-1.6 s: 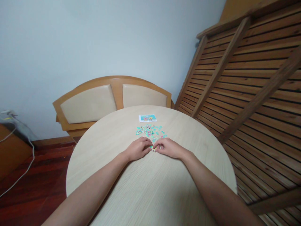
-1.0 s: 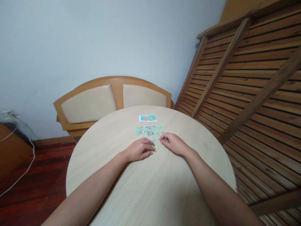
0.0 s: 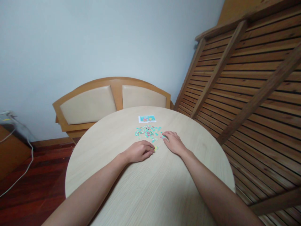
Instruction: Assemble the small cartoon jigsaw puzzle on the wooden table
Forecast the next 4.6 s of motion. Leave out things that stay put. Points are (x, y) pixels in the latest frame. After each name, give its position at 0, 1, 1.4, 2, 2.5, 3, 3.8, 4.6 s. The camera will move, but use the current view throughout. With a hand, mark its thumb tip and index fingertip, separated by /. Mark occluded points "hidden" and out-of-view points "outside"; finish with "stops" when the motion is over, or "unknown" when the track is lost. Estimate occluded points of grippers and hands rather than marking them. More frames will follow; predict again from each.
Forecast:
joined yellow cartoon puzzle section: (155, 149) (155, 149) (155, 149) (155, 149) (155, 149) (155, 149) (153, 144) (155, 148)
teal puzzle piece: hidden hidden hidden (163, 140) (163, 148) (161, 148) (154, 144) (159, 146)
left hand: (153, 153)/(155, 155) (152, 154)/(155, 154) (152, 153)/(155, 154) (152, 153)/(155, 154) (151, 152)/(155, 152) (151, 152)/(155, 152) (153, 142)/(152, 144) (152, 152)/(155, 150)
right hand: (164, 138)/(161, 134) (154, 141)/(152, 138) (159, 139)/(156, 137) (164, 141)/(164, 141) (165, 149)/(162, 147) (163, 150)/(160, 147) (152, 148)/(153, 146) (160, 148)/(155, 146)

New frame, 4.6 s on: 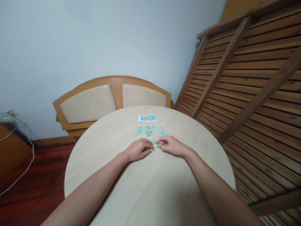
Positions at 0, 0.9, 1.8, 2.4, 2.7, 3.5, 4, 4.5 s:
left hand: (152, 151)/(155, 150) (151, 152)/(155, 151) (151, 152)/(156, 151) (151, 147)/(154, 142) (149, 143)/(150, 137) (152, 145)/(152, 138) stops
right hand: (161, 148)/(155, 146) (158, 153)/(156, 149) (157, 152)/(155, 152) (156, 148)/(153, 144) (155, 142)/(151, 140) (152, 137)/(149, 133) (153, 139)/(151, 136) (153, 141)/(151, 138)

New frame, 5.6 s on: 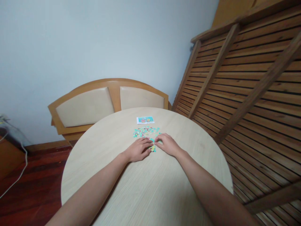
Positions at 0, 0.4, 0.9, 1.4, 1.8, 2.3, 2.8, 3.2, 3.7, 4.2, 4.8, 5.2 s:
teal puzzle piece: (153, 141) (155, 143) (155, 143) (155, 143) (154, 142) (156, 142) (159, 148) (158, 150) (158, 150) stops
right hand: (155, 143)/(155, 143) (159, 143)/(155, 139) (158, 144)/(154, 138) (157, 143)/(154, 139) (156, 143)/(154, 143) (160, 143)/(155, 144) (160, 149)/(157, 148) (162, 151)/(156, 150) (161, 152)/(157, 150) (161, 153)/(157, 150) stops

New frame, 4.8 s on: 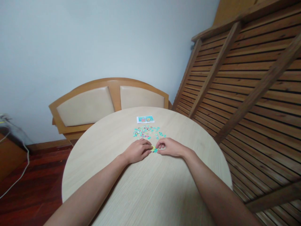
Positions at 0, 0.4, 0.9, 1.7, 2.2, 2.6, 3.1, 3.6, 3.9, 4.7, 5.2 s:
left hand: (151, 152)/(154, 150) (151, 152)/(154, 150) (151, 152)/(154, 150) (146, 144)/(146, 138) (146, 144)/(146, 138) (145, 143)/(144, 136) (144, 142)/(144, 141) (143, 144)/(144, 138) (143, 144)/(144, 139) (138, 140)/(140, 139) (135, 137)/(134, 138)
right hand: (159, 152)/(156, 150) (158, 152)/(157, 151) (158, 152)/(157, 152) (158, 144)/(158, 137) (156, 143)/(156, 137) (156, 143)/(158, 135) unknown

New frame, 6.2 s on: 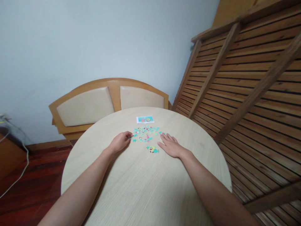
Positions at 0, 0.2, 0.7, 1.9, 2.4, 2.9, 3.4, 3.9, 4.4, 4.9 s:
left hand: (130, 139)/(132, 136) (130, 138)/(133, 135) (129, 138)/(129, 137) (138, 139)/(137, 133) (144, 141)/(146, 134) (147, 144)/(149, 137) (140, 138)/(145, 137) (139, 140)/(139, 140) (141, 142)/(143, 138) (140, 140)/(142, 136)

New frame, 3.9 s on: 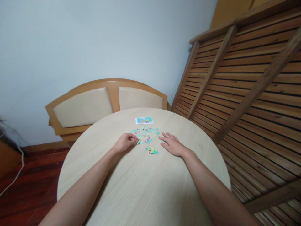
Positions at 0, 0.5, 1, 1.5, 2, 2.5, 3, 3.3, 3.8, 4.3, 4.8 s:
puzzle piece with dark markings: hidden hidden hidden hidden hidden hidden (157, 144) (159, 148) (156, 155) (156, 154) (153, 153)
left hand: (138, 141)/(137, 142) (140, 144)/(141, 140) (139, 141)/(141, 137) (139, 141)/(139, 136) (143, 143)/(145, 140) (141, 143)/(143, 140) (149, 153)/(152, 151) (146, 149)/(148, 149) (146, 150)/(149, 148) (147, 151)/(152, 148) (148, 151)/(151, 150)
right hand: (161, 143)/(158, 138) (156, 144)/(154, 139) (150, 138)/(151, 138) (142, 136)/(141, 133) (153, 138)/(150, 136) (149, 137)/(143, 134) (158, 146)/(155, 148) (159, 150)/(157, 148) (157, 157)/(155, 154) (155, 159)/(154, 154) (154, 156)/(152, 152)

